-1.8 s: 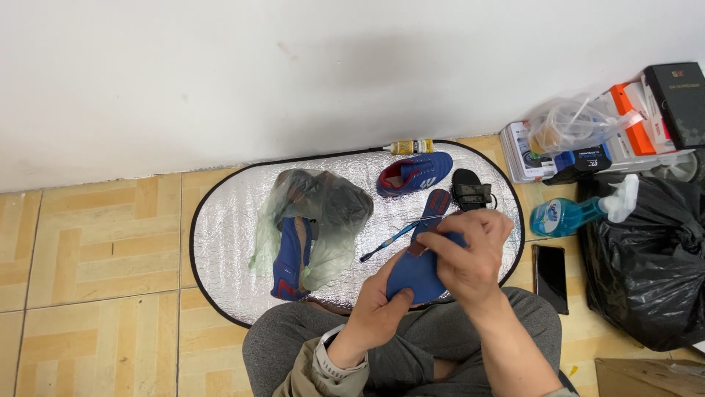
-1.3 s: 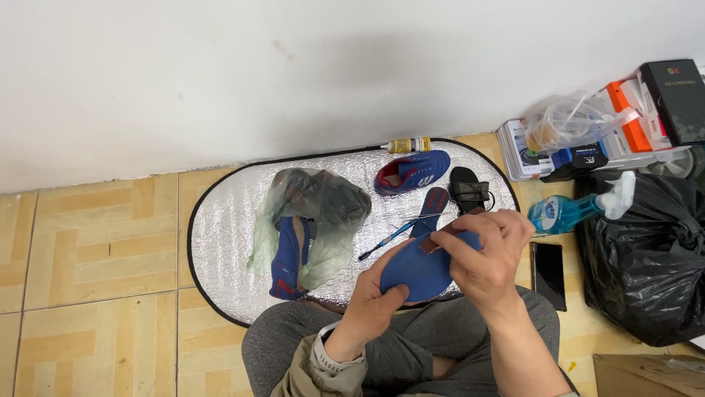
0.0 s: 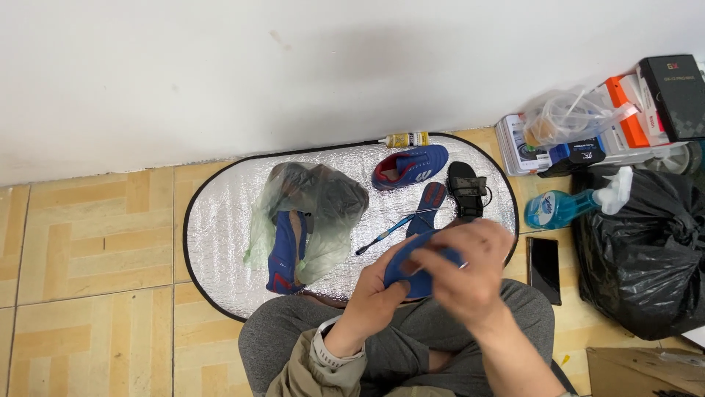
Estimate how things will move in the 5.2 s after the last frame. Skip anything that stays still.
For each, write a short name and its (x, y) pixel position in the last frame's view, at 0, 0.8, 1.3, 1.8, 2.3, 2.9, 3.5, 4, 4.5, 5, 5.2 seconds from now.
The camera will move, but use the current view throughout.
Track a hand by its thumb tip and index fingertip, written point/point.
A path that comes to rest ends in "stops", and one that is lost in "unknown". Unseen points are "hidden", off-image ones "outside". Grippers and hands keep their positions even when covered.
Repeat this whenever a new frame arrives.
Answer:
plain blue insole: (427, 265) (427, 261) (424, 259) (421, 263) (414, 267) (419, 266) (422, 252) (431, 271) (394, 267) (375, 298) (378, 303)
brown sandpaper strip: (414, 264) (430, 235) (422, 241) (416, 245) (405, 258) (413, 247) (389, 277) (458, 221) (426, 249) (444, 252) (423, 266)
left hand: (402, 291)/(417, 242) (396, 291)/(412, 244) (396, 284)/(411, 239) (395, 287)/(411, 238) (393, 292)/(411, 243) (396, 291)/(412, 244) (400, 295)/(414, 243) (392, 296)/(414, 250) (405, 263)/(397, 225) (350, 263)/(414, 279) (344, 262)/(418, 275)
right hand: (409, 259)/(413, 254) (440, 232)/(430, 229) (440, 241)/(424, 236) (428, 241)/(418, 237) (418, 247)/(407, 245) (427, 246)/(413, 242) (399, 266)/(389, 268) (468, 219)/(462, 218) (423, 256)/(417, 258) (444, 262)/(431, 256) (418, 270)/(412, 275)

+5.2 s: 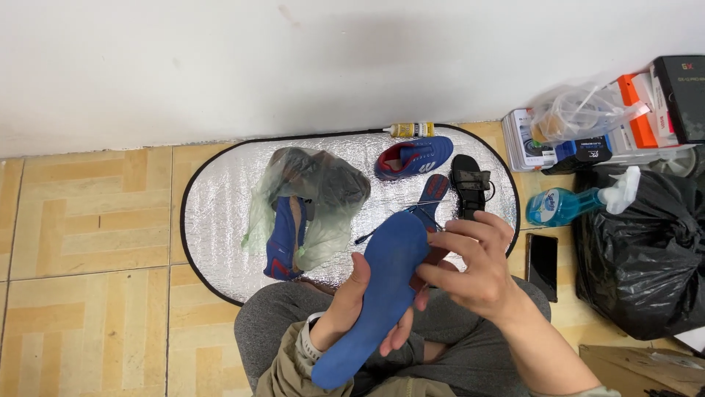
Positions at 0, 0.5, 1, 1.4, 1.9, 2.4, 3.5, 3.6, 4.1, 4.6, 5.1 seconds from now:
plain blue insole: (383, 296) (382, 295) (384, 293) (383, 292) (378, 288) (383, 286) (372, 287) (382, 290) (360, 275) (344, 248) (347, 257)
brown sandpaper strip: (432, 260) (449, 229) (441, 238) (463, 222) (434, 238) (432, 235) (392, 287) (420, 250) (460, 208) (449, 214) (439, 220)
left hand: (351, 252)/(425, 269) (356, 247)/(422, 268) (359, 248)/(421, 263) (361, 246)/(421, 270) (369, 236)/(429, 251) (372, 236)/(423, 255) (377, 237)/(421, 251) (377, 241)/(417, 255) (352, 225)/(394, 223) (322, 210)/(353, 200) (322, 211)/(367, 208)
right hand: (426, 264)/(420, 268) (439, 228)/(442, 225) (425, 236)/(430, 235) (457, 213)/(453, 216) (403, 292)/(410, 275) (420, 231)/(425, 233) (398, 291)/(391, 281) (420, 239)/(417, 245) (459, 209)/(460, 211) (448, 228)/(450, 229) (446, 233)/(446, 228)

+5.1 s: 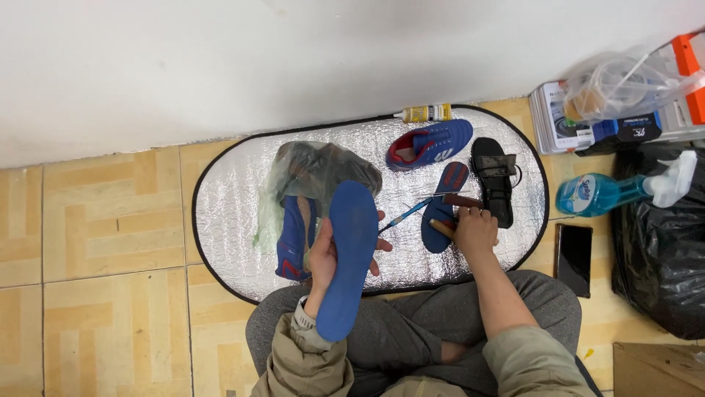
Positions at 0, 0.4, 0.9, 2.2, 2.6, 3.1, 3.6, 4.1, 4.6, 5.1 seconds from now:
plain blue insole: (350, 259) (365, 291) (400, 337) (401, 362) (403, 359) stops
wooden-handled awl: (473, 232) (473, 229) (492, 290) (500, 286) (502, 289) (509, 275) (500, 294) (496, 295) (507, 282) (503, 291)
left hand: (321, 211)/(371, 205) (337, 255)/(394, 235) (365, 292)/(432, 271) (377, 307)/(444, 290) (378, 304)/(445, 294) (380, 302)/(447, 289) (379, 302)/(446, 290) (376, 302)/(447, 298) (380, 301)/(447, 286) (380, 298)/(448, 289)
right hand: (462, 221)/(462, 215) (471, 236)/(465, 233) (491, 294)/(472, 288) (498, 288)/(464, 290) (495, 288)/(467, 290) (514, 281)/(477, 277) (480, 289)/(462, 294) (486, 295)/(462, 293) (505, 281)/(475, 284) (492, 285)/(469, 290)

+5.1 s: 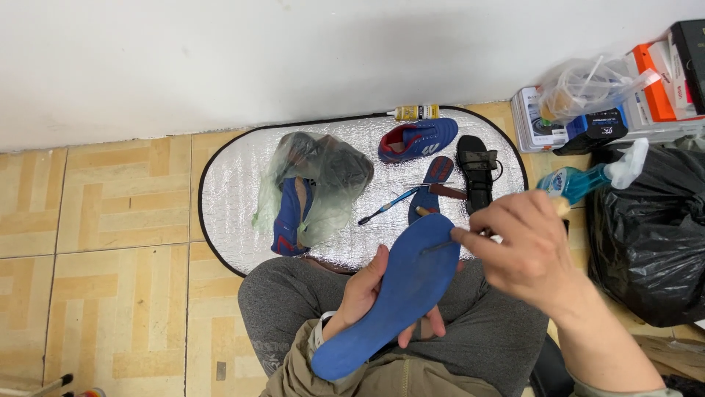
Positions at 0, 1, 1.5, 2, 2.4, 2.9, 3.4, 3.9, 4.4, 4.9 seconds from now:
plain blue insole: (398, 297) (401, 279) (399, 254) (397, 254) (378, 226) (359, 225) (352, 228) stops
wooden-handled awl: (487, 233) (487, 236) (474, 239) (461, 242) (452, 245) (417, 245) (407, 249) (406, 251) (404, 255) (397, 253)
left hand: (377, 245)/(440, 243) (370, 242)/(431, 232) (360, 224)/(418, 203) (352, 223)/(409, 197) (323, 198)/(385, 166) (305, 203)/(353, 159) (299, 216)/(337, 168) (302, 221)/(342, 173) (307, 226)/(344, 175) (302, 221)/(338, 173)
right hand: (477, 227)/(456, 231) (482, 236)/(475, 230) (589, 344)/(568, 358) unknown

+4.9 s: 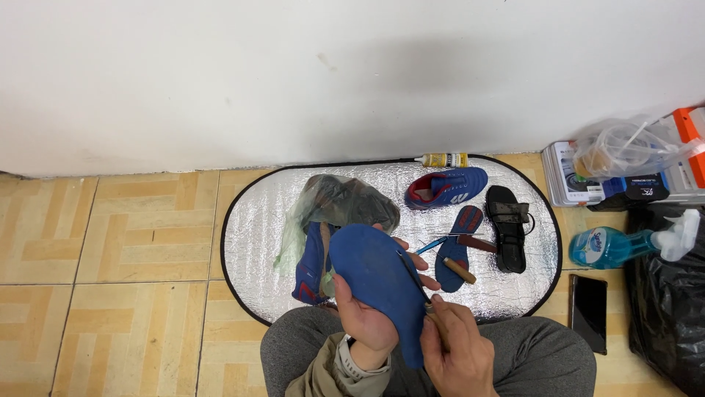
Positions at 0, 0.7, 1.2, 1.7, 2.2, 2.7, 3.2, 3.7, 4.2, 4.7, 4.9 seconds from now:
plain blue insole: (390, 290) (402, 285) (400, 279) (403, 281) (403, 280) (407, 278) (409, 276) (411, 278) stops
wooden-handled awl: (431, 310) (456, 277) (448, 267) (443, 268) (448, 268) hidden hidden hidden hidden hidden hidden
left hand: (340, 275)/(377, 225) (409, 275)/(411, 253) (412, 277)/(409, 282) (414, 277)/(411, 285) (416, 275)/(413, 287) (420, 275)/(417, 285) (421, 272)/(418, 286) (425, 273)/(421, 287) stops
right hand: (428, 325)/(437, 305) (452, 283)/(447, 261) (440, 284)/(431, 253) (436, 283)/(426, 251) (439, 283)/(430, 251) (440, 284)/(433, 252) (440, 278)/(436, 252) (445, 279)/(440, 252) stops

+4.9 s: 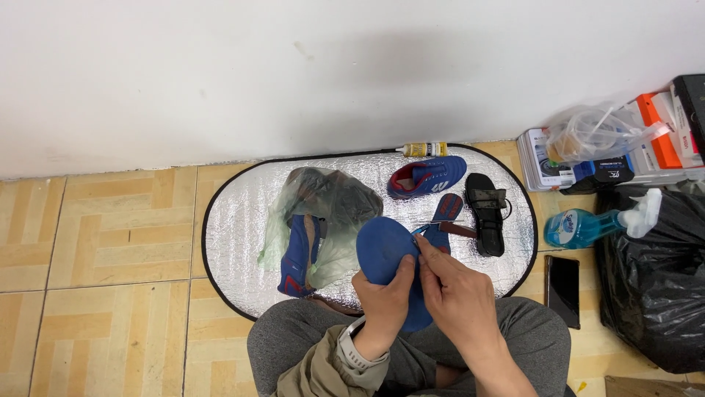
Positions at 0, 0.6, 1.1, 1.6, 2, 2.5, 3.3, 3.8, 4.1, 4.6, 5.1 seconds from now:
plain blue insole: (395, 266) (393, 268) (394, 270) (393, 269) (394, 268) (392, 268) (392, 269) (395, 268) (398, 268) (391, 262) (392, 279)
wooden-handled awl: hidden hidden hidden hidden hidden hidden hidden hidden hidden (445, 250) (499, 246)
left hand: (408, 260)/(406, 277) (406, 259)/(404, 272) (408, 262)/(407, 273) (405, 261)/(403, 274) (405, 261)/(405, 272) (405, 261)/(405, 272) (406, 262)/(405, 271) (408, 263)/(407, 270) (409, 261)/(408, 275) (405, 256)/(410, 255) (405, 273)/(411, 257)
right hand: (427, 266)/(419, 237) (425, 265)/(417, 237) (427, 268)/(417, 239) (423, 264)/(415, 238) (423, 265)/(418, 239) (425, 266)/(416, 239) (424, 269)/(416, 239) (426, 266)/(418, 238) (427, 266)/(420, 238) (445, 259)/(440, 237) (460, 245)/(442, 240)

